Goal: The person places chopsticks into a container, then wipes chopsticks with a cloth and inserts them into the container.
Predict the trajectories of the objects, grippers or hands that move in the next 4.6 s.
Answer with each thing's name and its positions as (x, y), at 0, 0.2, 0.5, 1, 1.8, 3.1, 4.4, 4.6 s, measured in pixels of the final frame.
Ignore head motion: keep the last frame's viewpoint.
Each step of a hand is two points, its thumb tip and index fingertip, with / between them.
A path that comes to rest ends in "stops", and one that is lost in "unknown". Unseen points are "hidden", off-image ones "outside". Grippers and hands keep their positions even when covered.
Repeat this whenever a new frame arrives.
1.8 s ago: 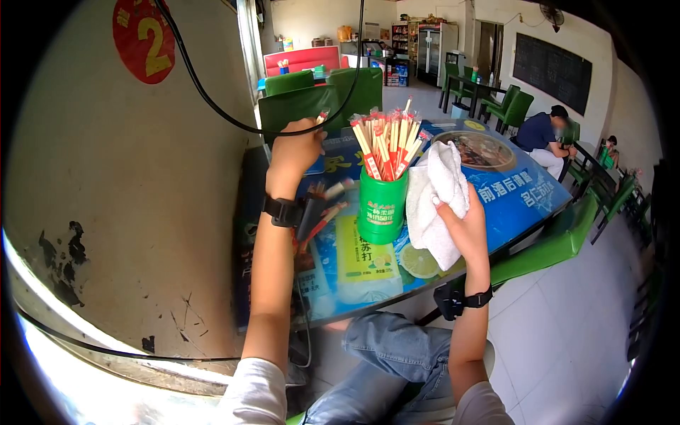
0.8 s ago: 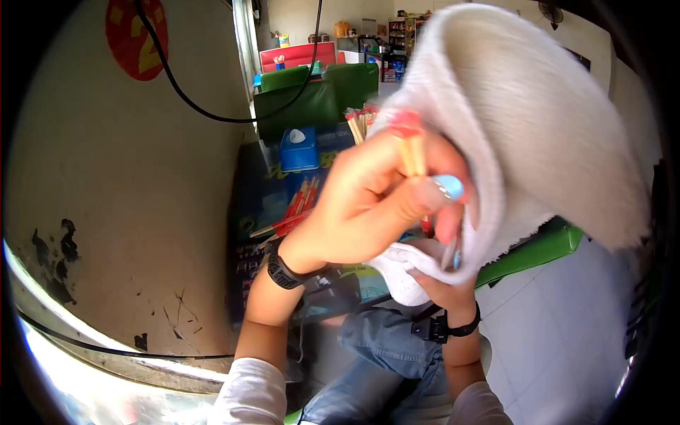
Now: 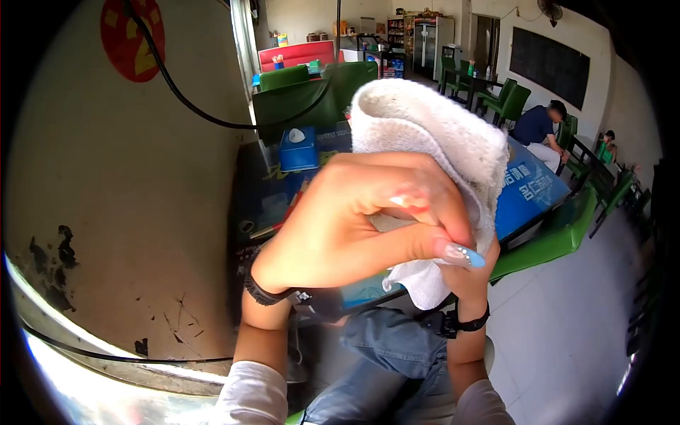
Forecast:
white cloth: (441, 149) (442, 141) (416, 219) (413, 205) (429, 192) (471, 179) (451, 189) (445, 191)
chopstick pair in red wrapper: (414, 207) (433, 196) (368, 136) (363, 135) (307, 154) hidden hidden hidden
chopstick pair in red wrapper: hidden hidden hidden hidden hidden hidden (294, 136) (313, 125)
left hand: (452, 252)/(450, 232) (454, 216)/(454, 183) (405, 127)/(402, 107) (380, 102)/(383, 86) (266, 128)/(277, 107) (346, 96)/(348, 96) (296, 133)/(292, 121) (313, 125)/(305, 122)
right hand: (428, 249)/(454, 206) (430, 241)/(454, 195) (423, 232)/(438, 191) (424, 234)/(439, 187) (446, 215)/(458, 179) (480, 194)/(495, 173) (462, 204)/(477, 178) (457, 205)/(472, 177)

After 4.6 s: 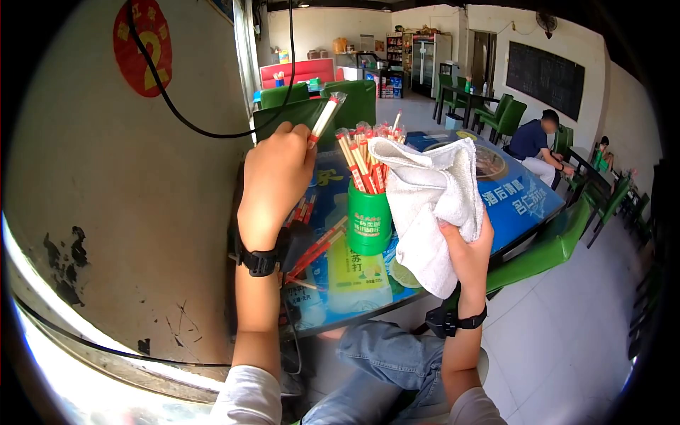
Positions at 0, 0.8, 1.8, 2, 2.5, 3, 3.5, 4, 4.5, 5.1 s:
white cloth: (431, 207) (436, 190) (401, 231) (396, 242) (417, 212) (464, 199) (436, 204) (434, 206) (429, 207) (411, 217)
chopstick pair in red wrapper: (308, 147) (401, 167) (367, 188) (386, 195) (385, 181) (377, 161) (360, 152) (375, 163) hidden hidden
left hand: (309, 147)/(301, 144) (405, 201)/(397, 184) (372, 142)/(356, 139) (401, 167)/(385, 162) (369, 133)/(358, 131) (349, 118)/(342, 121) (325, 118)/(324, 114) (364, 141)/(369, 132) (390, 149)/(378, 141) (390, 159)/(389, 146)
right hand: (442, 221)/(457, 194) (401, 270)/(422, 218) (400, 256)/(413, 217) (393, 254)/(404, 216) (424, 220)/(437, 195) (480, 197)/(487, 187) (446, 208)/(460, 192) (443, 210)/(459, 194) (439, 212)/(455, 195) (417, 221)/(429, 205)

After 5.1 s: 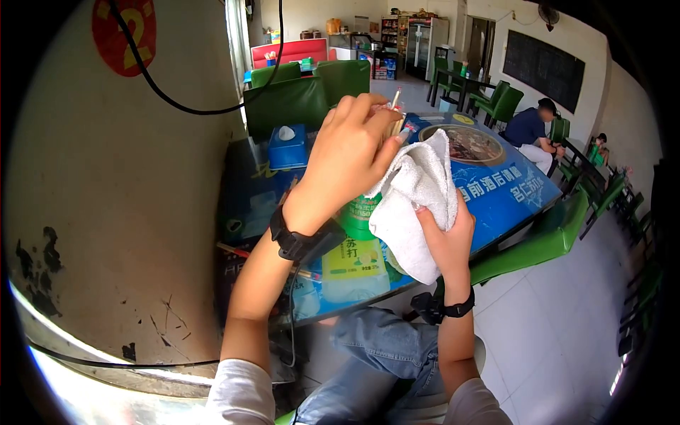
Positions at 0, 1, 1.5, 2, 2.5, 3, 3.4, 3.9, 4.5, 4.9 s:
white cloth: (414, 202) (374, 243) (372, 243) (367, 232) (426, 258) (430, 245) (403, 249) (305, 192) (320, 204) (375, 246)
chopstick pair in red wrapper: (260, 259) (260, 259) (260, 259) (291, 258) (399, 135) (486, 197) (417, 198) (339, 185) (347, 189) (370, 168)
left hand: (395, 138)/(394, 123) (386, 130)/(390, 107) (380, 125)/(380, 99) (382, 132)/(384, 104) (438, 198)/(459, 172) (414, 291)/(436, 271) (384, 230)/(390, 213) (325, 188)/(339, 184) (342, 191)/(344, 176) (382, 228)/(376, 196)
right hand: (422, 207)/(434, 189) (323, 270)/(336, 223) (317, 285)/(318, 262) (343, 245)/(348, 243) (464, 212)/(453, 218) (496, 244)/(480, 243) (464, 227)/(448, 226) (366, 236)/(372, 240) (369, 236)/(372, 229) (382, 244)/(389, 215)

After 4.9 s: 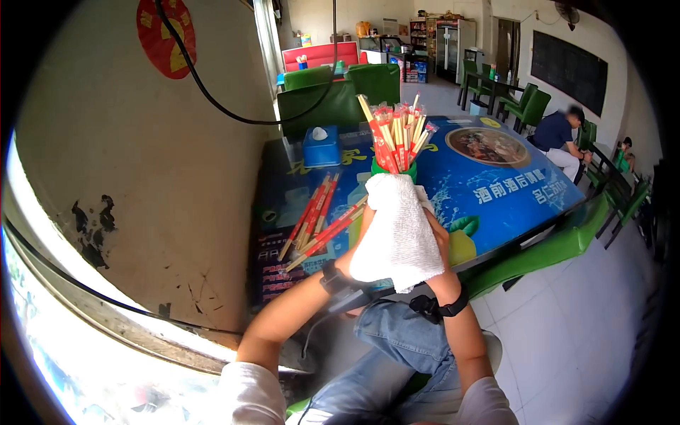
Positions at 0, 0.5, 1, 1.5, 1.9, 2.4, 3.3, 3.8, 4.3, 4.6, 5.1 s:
white cloth: (396, 234) (361, 218) (347, 208) (356, 216) (377, 229) (379, 225) (381, 220) (383, 219) (385, 227) (401, 246) (398, 266)
chopstick pair in red wrapper: (387, 159) (396, 184) (410, 202) (428, 190) (447, 195) (473, 180) (396, 148) hidden hidden hidden hidden
left hand: (402, 218)/(398, 189) (394, 214)/(392, 182) (388, 204)/(386, 177) (389, 197)/(392, 174) (400, 220)/(401, 187) (402, 221)/(400, 183) (403, 209)/(398, 182) (403, 212)/(398, 189) (405, 221)/(412, 209) (372, 179)/(373, 175) (323, 271)/(317, 256)
right hand: (402, 232)/(408, 205) (435, 229)/(421, 205) (456, 252)/(433, 243) (488, 208)/(475, 194) (509, 204)/(480, 189) (545, 203)/(527, 189) (404, 140)/(409, 151) (399, 180)/(408, 168) (378, 249)/(419, 221) (398, 260)/(426, 240) (400, 280)/(425, 253)

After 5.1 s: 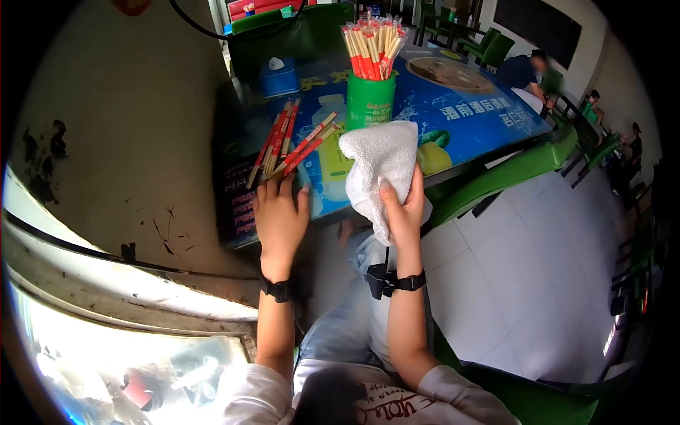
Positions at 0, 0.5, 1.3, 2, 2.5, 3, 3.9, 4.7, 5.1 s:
white cloth: (378, 170) (421, 193) (404, 204) (426, 231) (447, 266) (426, 264) (458, 279) (428, 263) (482, 261)
chopstick pair in red wrapper: (308, 152) (327, 171) (340, 205) (406, 248) (423, 249) (429, 256) (440, 270) (444, 269) (447, 268)
left hand: (298, 187)/(289, 172) (325, 195)/(313, 186) (327, 218)/(321, 207) (383, 290)/(387, 247) (429, 260)/(430, 232) (407, 258)/(403, 232) (404, 294)/(417, 265) (416, 263)/(415, 245) (409, 289)/(415, 276)
right hand: (383, 183)/(405, 155) (427, 201)/(441, 177) (416, 214)/(428, 182) (442, 228)/(455, 179) (476, 251)/(479, 200) (450, 236)/(476, 198) (513, 251)/(502, 223) (457, 234)/(451, 207) (510, 247)/(508, 228)

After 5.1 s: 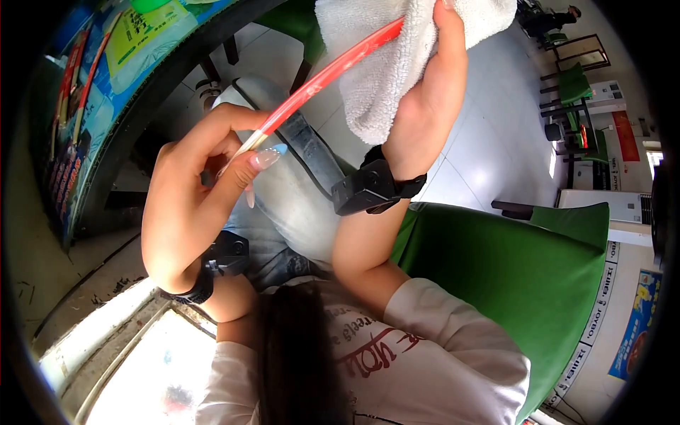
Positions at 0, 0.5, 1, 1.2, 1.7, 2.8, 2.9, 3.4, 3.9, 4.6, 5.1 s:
white cloth: (393, 53) (436, 52) (403, 71) (375, 58) (407, 33) (355, 22) (333, 24) (332, 31) (320, 49) (292, 97) (275, 100)
chopstick pair in red wrapper: (319, 83) (365, 81) (351, 24) (371, 29) (354, 68) (327, 73) (320, 74) (316, 90) (314, 120) (272, 91) (255, 94)
left hand: (263, 152)/(265, 125) (315, 121)/(316, 122) (256, 91)/(258, 85) (292, 102)/(274, 86) (304, 134)/(294, 120) (299, 124)/(294, 109) (303, 121)/(298, 103) (284, 98)/(284, 83) (278, 103)/(255, 57) (249, 83)/(222, 44) (249, 90)/(218, 60)
right hand: (448, 13)/outside (460, 47)/(446, 27) (365, 52)/(355, 16) (354, 68)/(351, 12) outside outside outside (370, 18)/outside (319, 81)/(323, 13) (286, 145)/(261, 62) (273, 149)/(252, 84)

